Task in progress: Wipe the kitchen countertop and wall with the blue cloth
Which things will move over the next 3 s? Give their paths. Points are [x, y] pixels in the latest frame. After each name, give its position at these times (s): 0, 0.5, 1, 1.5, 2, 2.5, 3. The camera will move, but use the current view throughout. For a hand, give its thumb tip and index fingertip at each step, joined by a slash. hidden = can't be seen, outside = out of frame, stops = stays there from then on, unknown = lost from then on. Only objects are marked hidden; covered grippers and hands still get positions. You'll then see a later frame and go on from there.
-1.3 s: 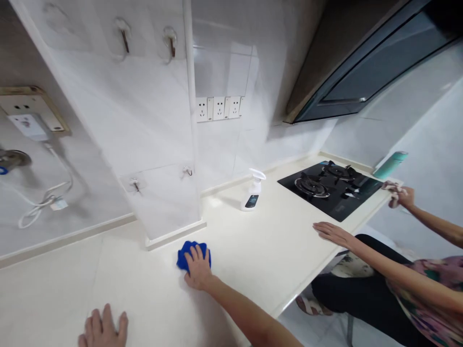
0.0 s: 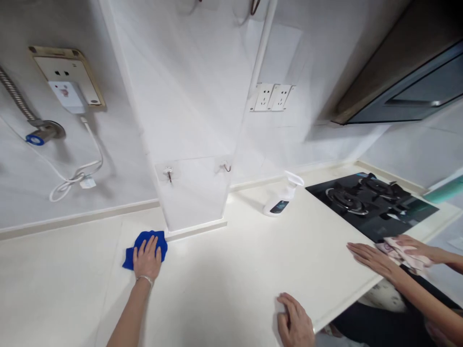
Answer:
blue cloth: [147, 250] [148, 216] [147, 245] [197, 249] [228, 240] [134, 269] outside
left hand: [158, 249]/[156, 238] [158, 214]/[157, 210] [160, 239]/[154, 232] [210, 248]/[201, 236] [241, 242]/[241, 231] [148, 260]/[140, 252] outside/[192, 323]

